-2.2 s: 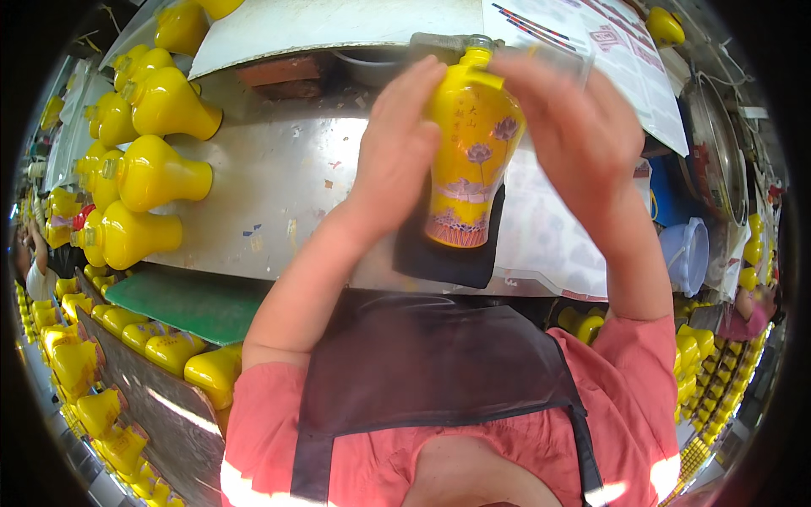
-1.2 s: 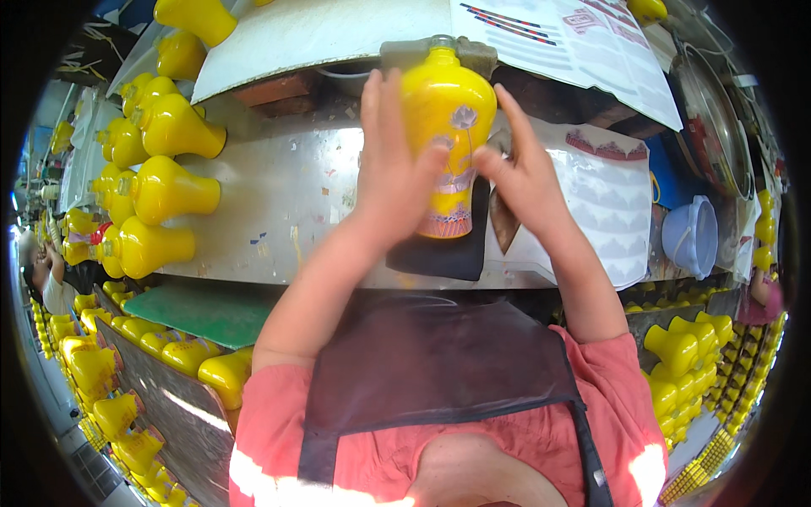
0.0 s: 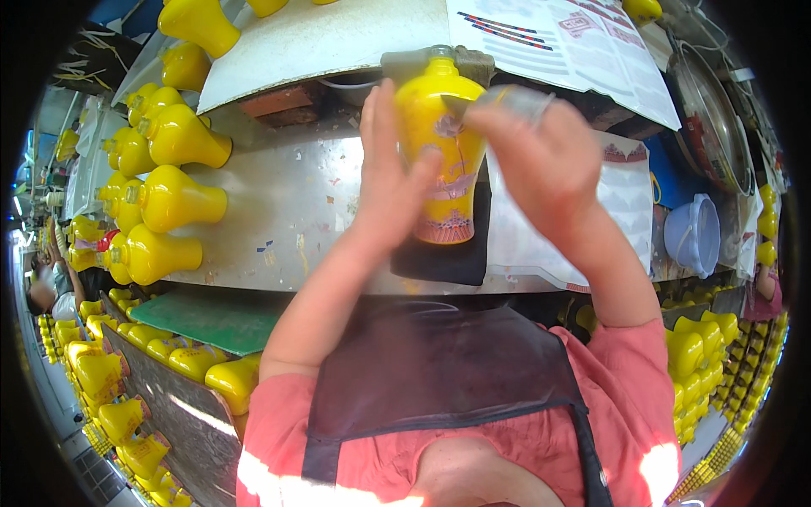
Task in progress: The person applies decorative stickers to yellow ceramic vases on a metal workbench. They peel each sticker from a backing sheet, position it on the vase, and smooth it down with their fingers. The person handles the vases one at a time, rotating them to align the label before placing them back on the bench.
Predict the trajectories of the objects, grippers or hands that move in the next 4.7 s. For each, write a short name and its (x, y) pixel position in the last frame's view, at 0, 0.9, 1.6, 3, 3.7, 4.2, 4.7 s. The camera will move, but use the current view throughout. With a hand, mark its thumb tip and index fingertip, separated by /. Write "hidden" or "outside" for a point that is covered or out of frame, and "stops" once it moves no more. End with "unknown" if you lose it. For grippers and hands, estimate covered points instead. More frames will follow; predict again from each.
dark brown scraper: (461, 109) (456, 168) (460, 69) hidden (478, 210) (481, 161) hidden
left hand: (448, 160)/(382, 81) (383, 119)/(399, 87) (441, 110)/(421, 79) (406, 81)/(425, 77) (381, 96)/(415, 82) (358, 90)/(422, 73) (369, 94)/(425, 73)
right hand: (482, 142)/(469, 123) (469, 157)/(472, 126) (465, 59)/(464, 44) (473, 183)/(458, 164) (484, 200)/(489, 186) (495, 195)/(491, 167) (445, 256)/(421, 241)

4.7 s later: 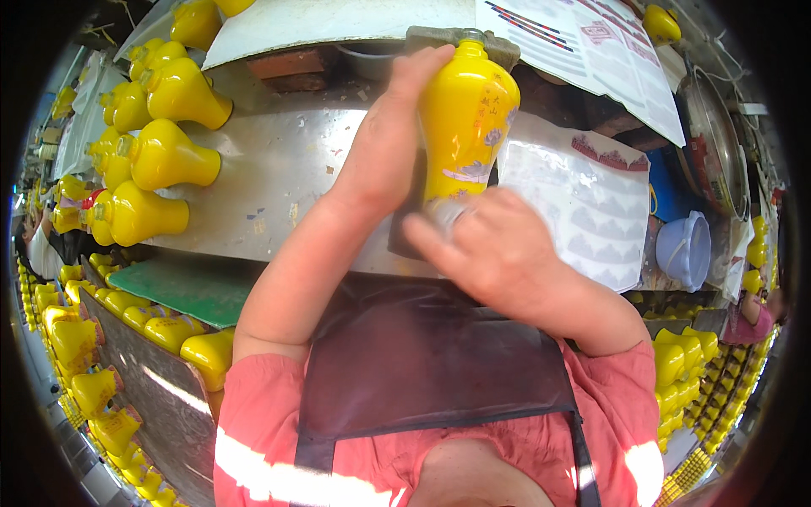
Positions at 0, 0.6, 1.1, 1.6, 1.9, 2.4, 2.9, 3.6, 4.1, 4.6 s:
dark brown scraper: hidden hidden (508, 140) (503, 113) (499, 91) (485, 57) (477, 113) (463, 190) (500, 139) (527, 104)
left hand: (397, 59)/(449, 51) (486, 110)/(449, 55) (420, 68)/(433, 55) (449, 98)/(432, 64) (471, 130)/(428, 66) (481, 91)/(452, 49) (457, 66)/(454, 49) (441, 89)/(432, 60) (471, 166)/(391, 78) (473, 155)/(393, 79)
right hand: (449, 235)/(427, 216) (483, 205)/(461, 189) (522, 162)/(520, 147) (508, 118)/(516, 89) (507, 86)/(506, 62) (492, 40)/(492, 32) (460, 174)/(429, 169) (486, 202)/(479, 203) (506, 133)/(524, 112) (528, 101)/(552, 88)

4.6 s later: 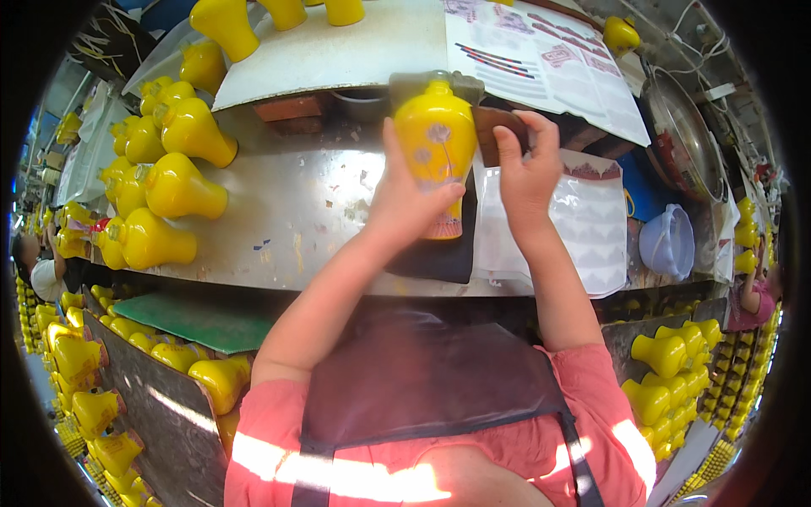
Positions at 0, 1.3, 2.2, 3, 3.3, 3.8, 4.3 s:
yellow ceramic vase with lotus decals: (436, 152) (438, 158) (439, 162) (441, 156) (441, 160) (451, 168) (454, 181)
dark brown scraper: (495, 131) (526, 149) (516, 124) (519, 152) (501, 159) (518, 185) (523, 200)
thin red and blue sticker strip: (499, 68) (499, 68) (480, 68) (453, 92) (448, 97) (466, 109) (468, 122)
left hand: (453, 181)/(381, 120) (424, 166)/(390, 123) (435, 157)/(404, 122) (434, 94)/(428, 100) (428, 97)/(421, 105) (446, 110)/(436, 111) (446, 125)/(437, 118)
right hand: (496, 128)/(516, 114) (523, 96)/(520, 99) (496, 77)/(498, 79) (471, 100)/(478, 113) (467, 101)/(475, 117) (486, 122)/(496, 132) (491, 134)/(500, 142)

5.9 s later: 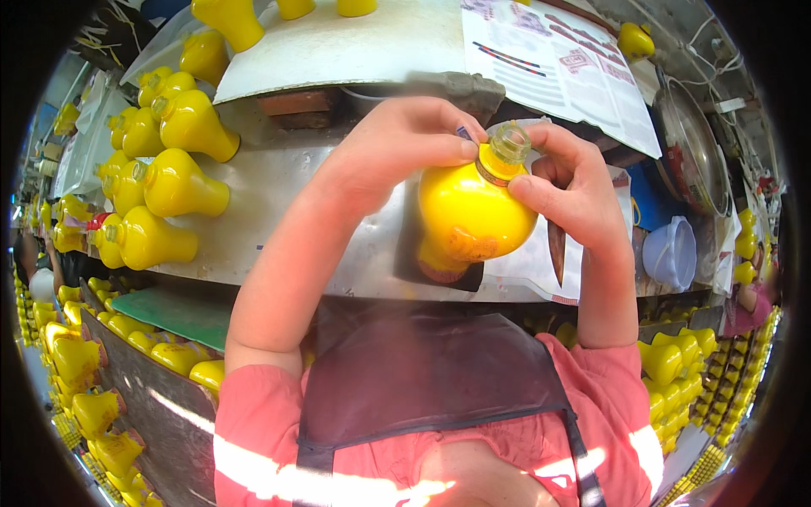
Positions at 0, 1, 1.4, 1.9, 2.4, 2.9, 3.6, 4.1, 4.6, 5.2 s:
yellow ceramic vase with lotus decals: (473, 213) (470, 213) (472, 211) (470, 219) (469, 226) (470, 227) (458, 210) (459, 204) (469, 203) (466, 196)
dark brown scraper: (555, 238) (550, 243) (546, 243) (537, 259) (536, 256) (540, 257) (538, 236) (532, 228) (528, 226) (527, 221)
thin red and blue sticker strip: (492, 179) (486, 180) (489, 179) (492, 178) (486, 192) (480, 207) (458, 183) (468, 164) (472, 155) (468, 149)
left hand: (468, 149)/(473, 139) (470, 181)/(482, 144) (502, 146)/(494, 113) (470, 180)/(476, 131) (478, 180)/(472, 148) (477, 190)/(472, 164) (438, 179)/(456, 127) (448, 168)/(455, 117) (465, 163)/(461, 120) (448, 156)/(455, 105)
right hand: (510, 180)/(501, 146) (504, 178)/(511, 161) (504, 162)/(515, 162) (509, 170)/(513, 173) (504, 175)/(507, 172) (517, 180)/(513, 173) (492, 174)/(488, 157) (490, 154)/(478, 141) (492, 146)/(480, 138) (493, 146)/(488, 134)

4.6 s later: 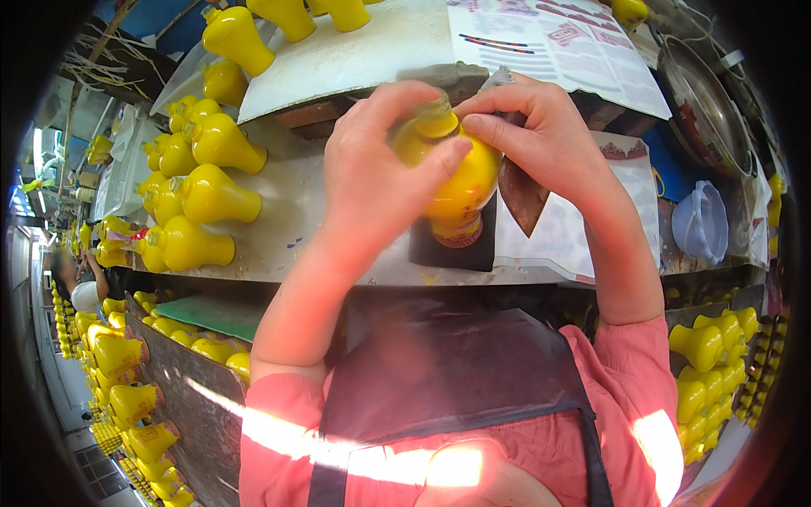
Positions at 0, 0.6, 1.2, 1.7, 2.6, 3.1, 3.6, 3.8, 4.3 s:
dark brown scraper: (522, 195) (517, 188) (513, 191) (510, 191) (505, 206) (505, 205) (503, 194) (500, 195) (509, 195)
thin red and blue sticker strip: (452, 133) (447, 128) (446, 125) (444, 130) (457, 123) (460, 118) (446, 127) stops
left hand: (445, 141)/(434, 102) (427, 136)/(426, 90) (428, 132)/(430, 85) (428, 133)/(432, 87) (440, 131)/(432, 93) (434, 124)/(425, 90) (428, 130)/(433, 85) stops

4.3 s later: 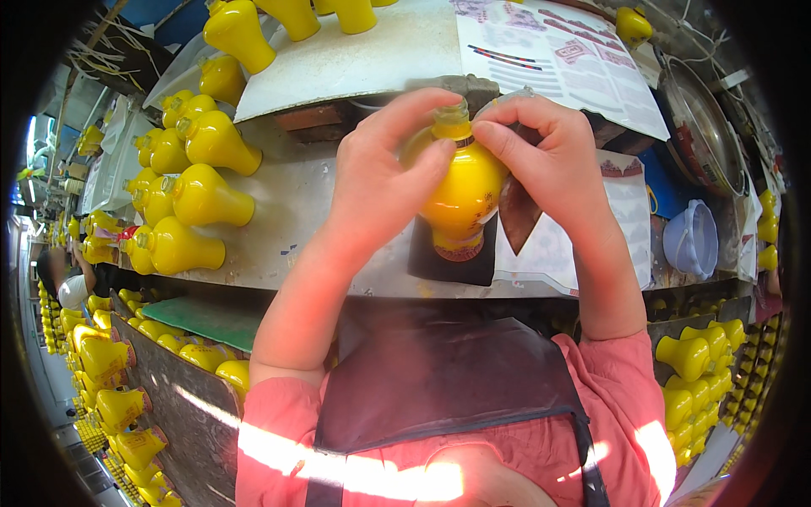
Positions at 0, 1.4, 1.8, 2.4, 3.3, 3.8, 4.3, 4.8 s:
yellow ceramic vase with lotus decals: (459, 188) (458, 183) (459, 188) (459, 190) (459, 183) (458, 210) (458, 213) (451, 219)
dark brown scraper: (517, 214) (533, 198) (521, 209) (519, 210) (524, 210) hidden hidden hidden
left hand: (443, 148)/(449, 101) (432, 136)/(446, 95) (444, 143)/(442, 102) (447, 146)/(438, 94) (430, 139)/(444, 96) (467, 129)/(461, 117) (459, 143)/(441, 134) (433, 151)/(418, 143)
right hand: (478, 130)/(478, 122) (477, 133)/(470, 126) (469, 135)/(466, 126) (465, 130)/(463, 128) (492, 129)/(479, 114) (493, 174)/(477, 156) (483, 173)/(478, 147) (471, 191)/(456, 172)

